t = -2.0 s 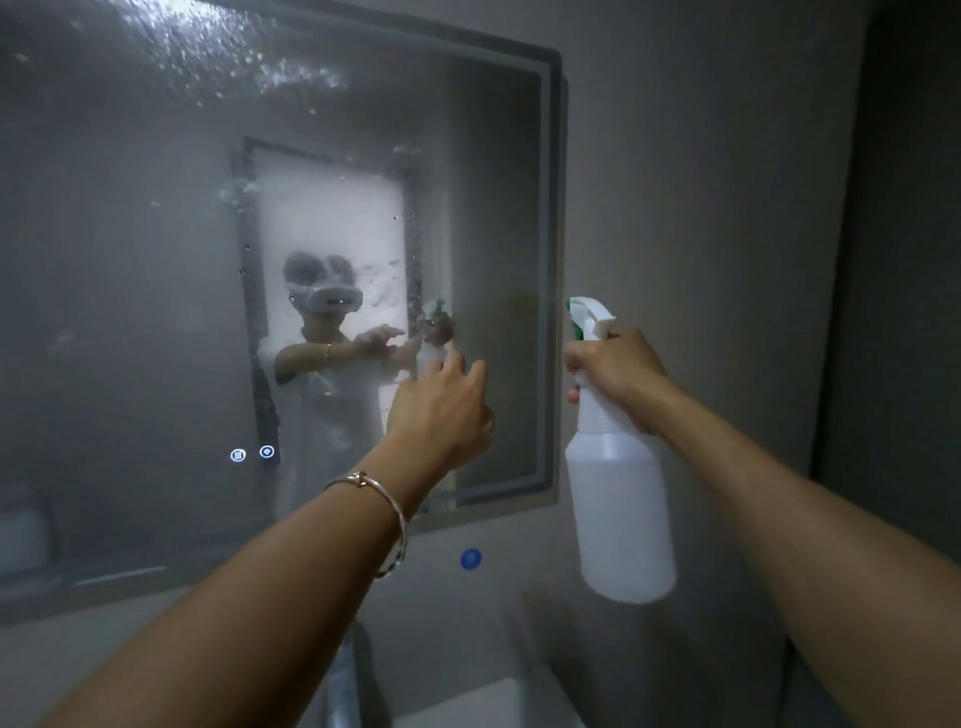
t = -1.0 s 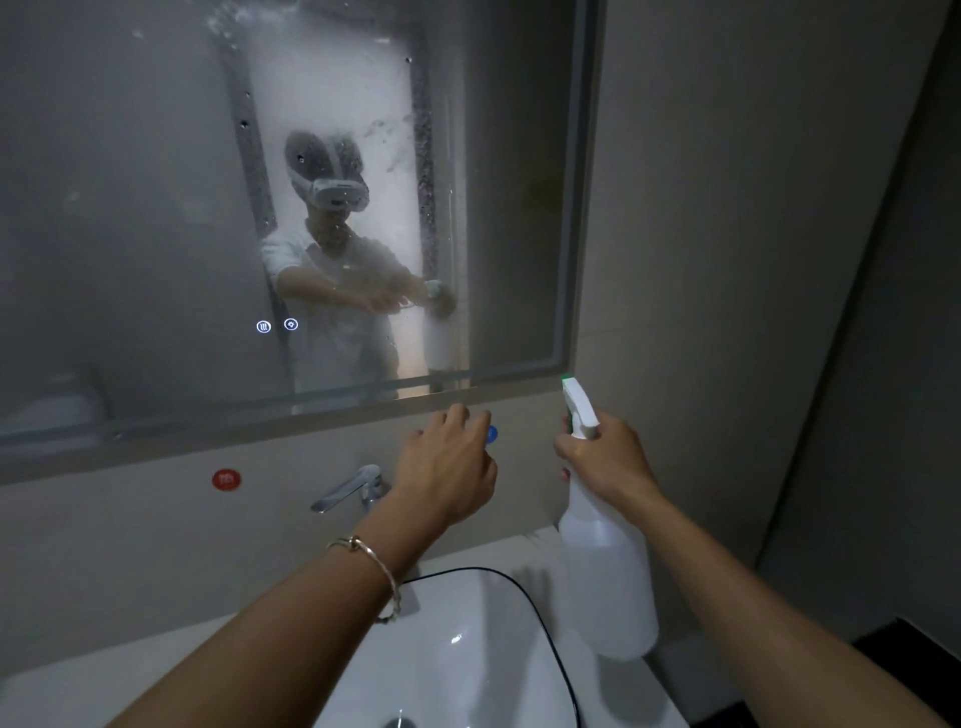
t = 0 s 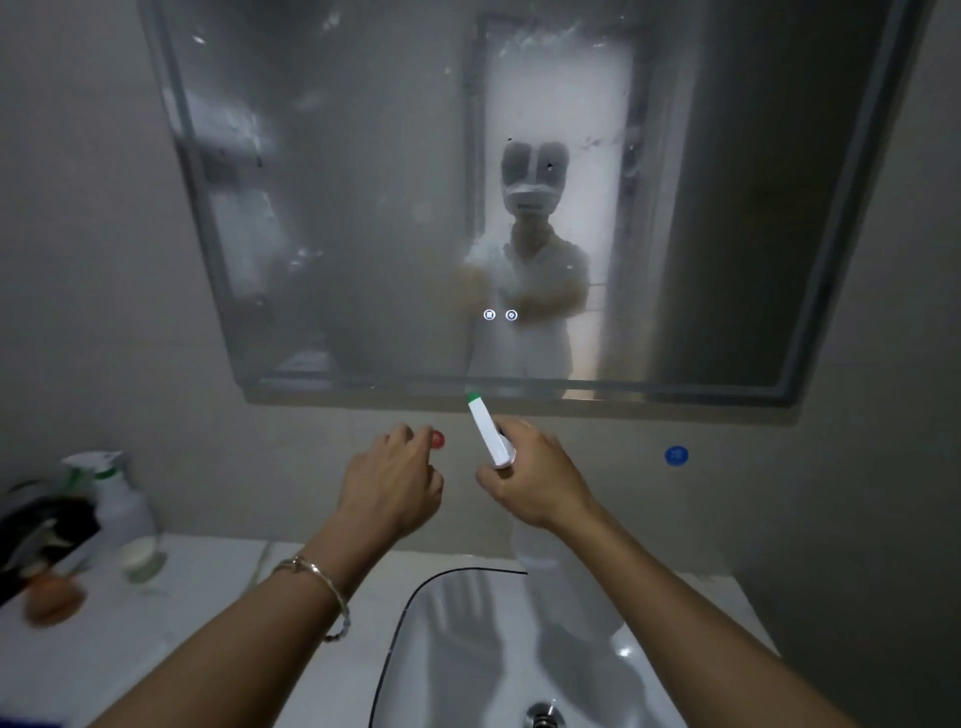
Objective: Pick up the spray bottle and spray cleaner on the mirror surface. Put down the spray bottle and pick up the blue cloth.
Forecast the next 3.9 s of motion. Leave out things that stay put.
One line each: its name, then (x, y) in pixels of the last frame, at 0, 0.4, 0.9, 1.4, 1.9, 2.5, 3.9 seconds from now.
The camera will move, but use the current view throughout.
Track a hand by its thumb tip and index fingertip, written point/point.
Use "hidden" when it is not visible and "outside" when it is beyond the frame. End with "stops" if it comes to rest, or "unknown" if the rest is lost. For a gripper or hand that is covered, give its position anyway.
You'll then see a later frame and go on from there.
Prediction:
white spray bottle with green nozzle: (544, 543) (454, 547) (388, 471) (215, 459) (55, 551) outside (61, 570)
blue cloth: (22, 723) (22, 723) (22, 723) (22, 723) (22, 723) (22, 723) (266, 555)
left hand: (434, 458)/(430, 422) (340, 476)/(332, 448) (322, 445)/(319, 420) (192, 441)/(194, 412) (32, 619)/(37, 599) outside (249, 539)/(255, 532)
right hand: (482, 464)/(486, 445) (397, 473)/(414, 467) (370, 418)/(374, 406) (215, 422)/(231, 412) (65, 540)/(84, 522) (1, 588)/(54, 527) (313, 549)/(312, 543)

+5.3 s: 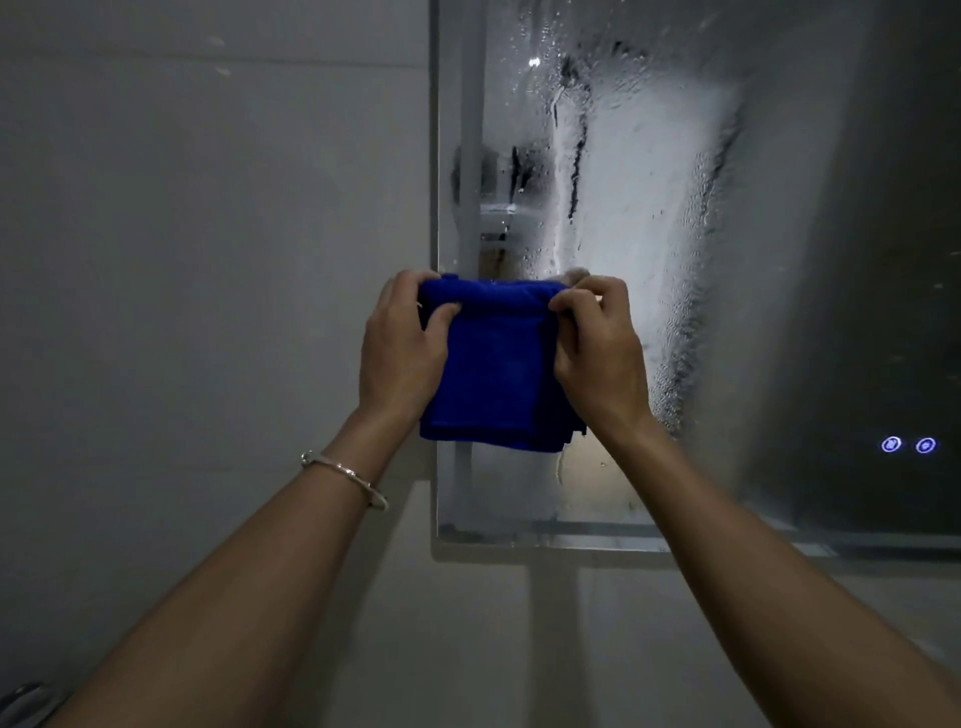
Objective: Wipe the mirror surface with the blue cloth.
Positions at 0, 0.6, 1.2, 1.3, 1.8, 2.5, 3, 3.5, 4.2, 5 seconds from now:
blue cloth: (500, 363) (504, 357) (506, 333) (537, 306) (670, 364) (543, 514) (488, 401) (470, 502) (575, 496) (550, 368)
left hand: (453, 298)/(443, 280) (490, 367)/(464, 301) (495, 336)/(486, 274) (529, 311)/(519, 246) (657, 369)/(653, 311) (518, 554)/(522, 492) (479, 406)/(465, 347) (457, 528)/(442, 470) (563, 531)/(558, 457) (524, 403)/(524, 329)
right hand: (561, 315)/(554, 307) (523, 365)/(529, 310) (502, 323)/(514, 271) (537, 298)/(547, 245) (662, 360)/(684, 308) (529, 544)/(556, 488) (475, 402)/(491, 344) (470, 531)/(474, 471) (582, 547)/(588, 455) (542, 371)/(548, 316)

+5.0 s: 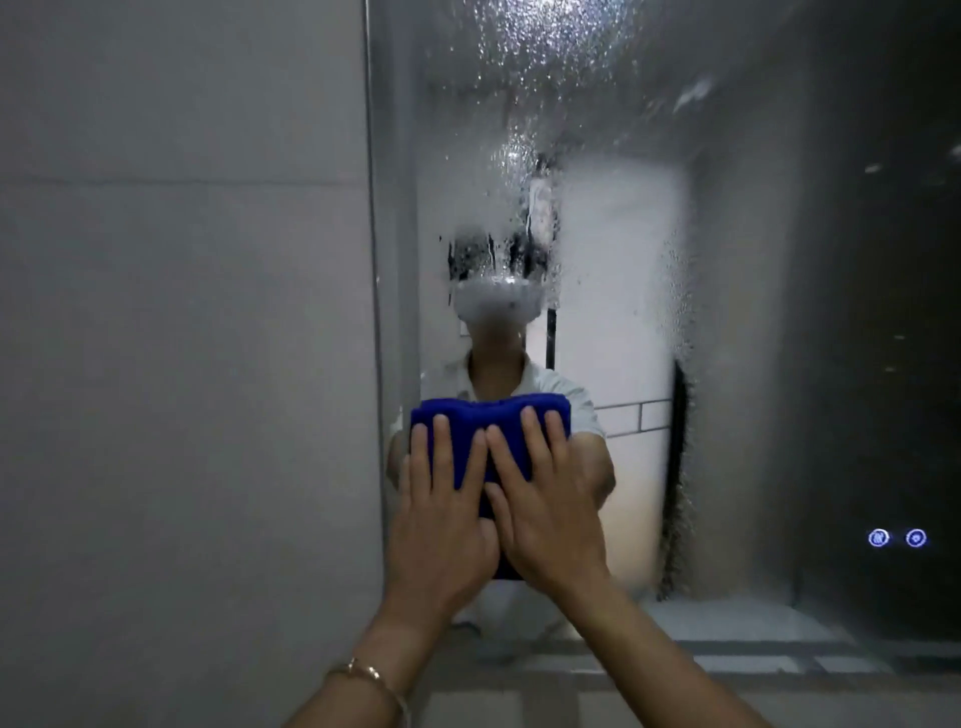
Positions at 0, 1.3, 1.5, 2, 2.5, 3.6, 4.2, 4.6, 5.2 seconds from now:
blue cloth: (490, 477) (475, 434) (521, 496) (544, 601) (549, 620) (777, 634) (755, 448) (668, 567) (759, 619)
left hand: (478, 506)/(475, 426) (470, 437)/(453, 374) (519, 503)/(506, 443) (540, 618)/(526, 564) (545, 650)/(537, 586) (785, 681)/(767, 604) (745, 456)/(727, 391) (661, 595)/(656, 524) (756, 669)/(752, 590)
right hand: (492, 473)/(497, 414) (482, 428)/(486, 372) (525, 496)/(536, 439) (546, 628)/(555, 564) (551, 649)/(560, 584) (781, 684)/(793, 609) (758, 466)/(765, 387) (665, 599)/(671, 529) (764, 656)/(779, 591)

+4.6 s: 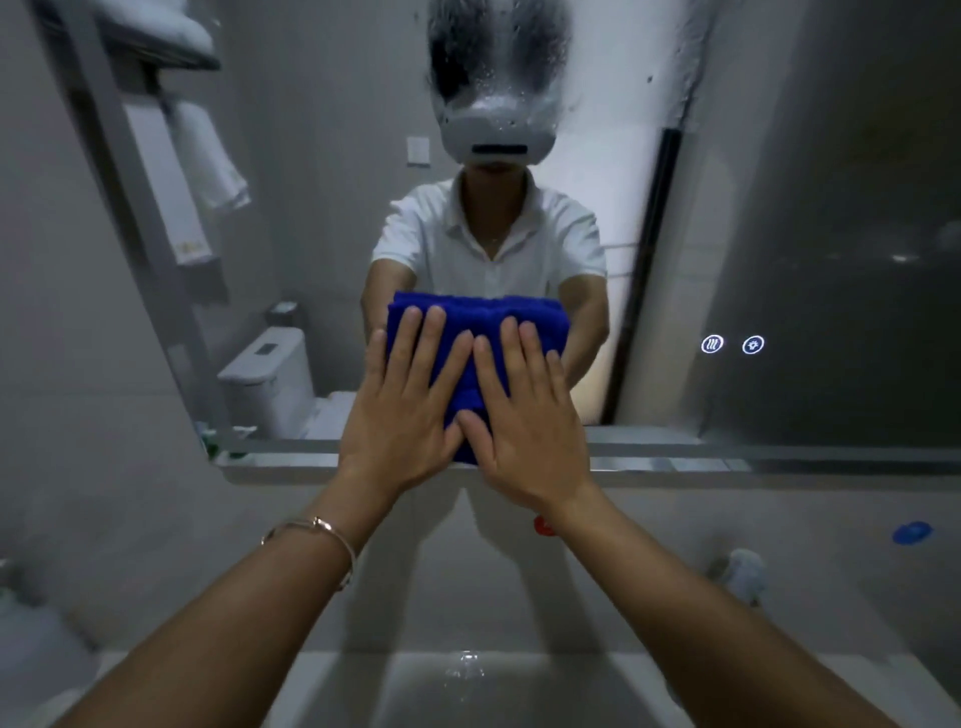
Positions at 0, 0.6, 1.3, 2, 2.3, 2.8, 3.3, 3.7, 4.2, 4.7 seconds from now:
blue cloth: (475, 369) (571, 421) (320, 243) (225, 398) (256, 426) (415, 443) (764, 434) (932, 311) (668, 316) (745, 440)
left hand: (468, 398)/(462, 323) (566, 466)/(566, 393) (309, 255)/(281, 168) (233, 427)/(182, 361) (287, 472)/(224, 398) (424, 486)/(399, 413) (753, 474)/(773, 402) (909, 344)/(943, 256) (666, 338)/(652, 269) (736, 468)/(736, 408)
right hand: (464, 399)/(485, 331) (568, 453)/(593, 394) (312, 257)/(322, 163) (227, 428)/(204, 354) (286, 461)/(253, 403) (430, 490)/(426, 424) (773, 471)/(809, 406) (920, 329)/outside (672, 336)/(683, 265) (770, 457)/(770, 406)

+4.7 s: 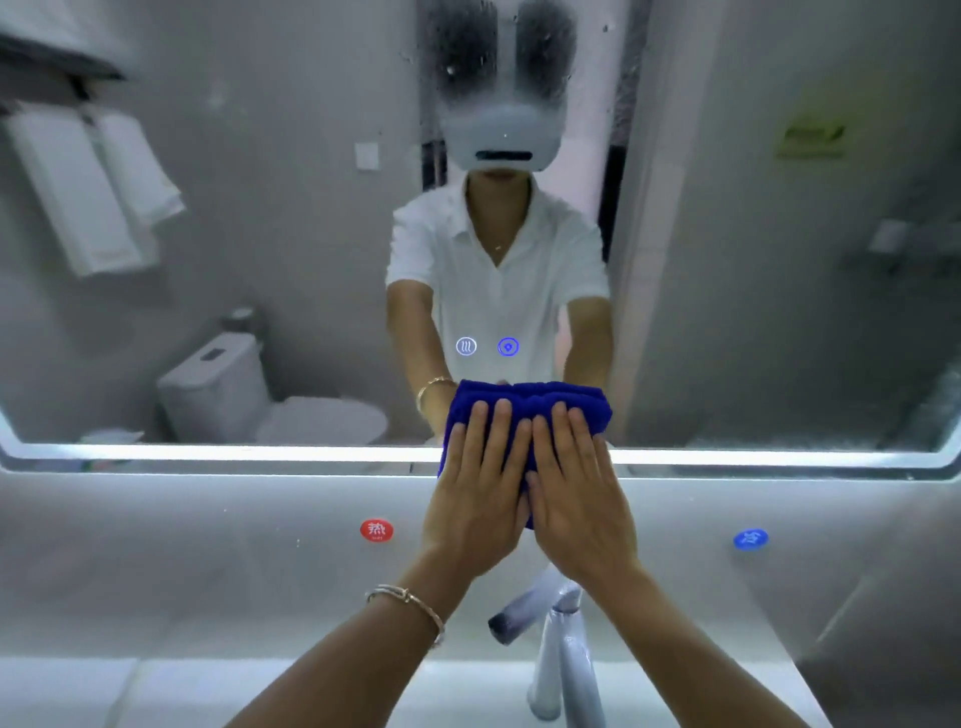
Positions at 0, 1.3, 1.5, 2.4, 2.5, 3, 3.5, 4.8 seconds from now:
blue cloth: (526, 443) (536, 437) (537, 441) (824, 450) (867, 451) outside (896, 340) outside
left hand: (526, 472)/(518, 410) (501, 480)/(527, 417) (508, 482)/(528, 420) (810, 481)/(837, 428) (858, 481)/(887, 427) outside (874, 373)/(884, 297) outside
right hand: (541, 461)/(547, 408) (520, 485)/(557, 418) (528, 501)/(557, 423) (825, 493)/(853, 432) (866, 487)/(894, 430) outside (868, 356)/(918, 288) outside

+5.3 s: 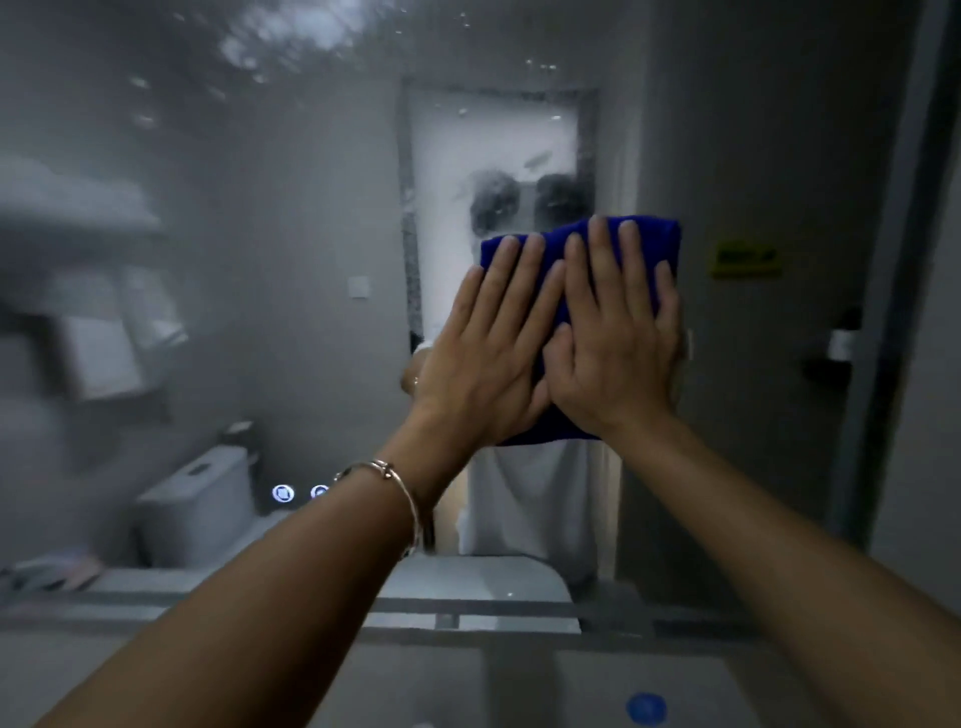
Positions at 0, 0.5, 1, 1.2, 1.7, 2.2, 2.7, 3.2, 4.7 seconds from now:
blue cloth: (575, 326) (225, 344) outside outside outside outside outside (276, 250) (847, 343)
left hand: (560, 340)/(550, 259) (221, 362)/(195, 287) outside outside outside outside outside (268, 245)/(257, 161) (866, 344)/(871, 263)
right hand: (559, 319)/(580, 232) (212, 338)/(218, 257) outside outside outside outside outside (286, 232)/(298, 160) (876, 326)/(914, 262)

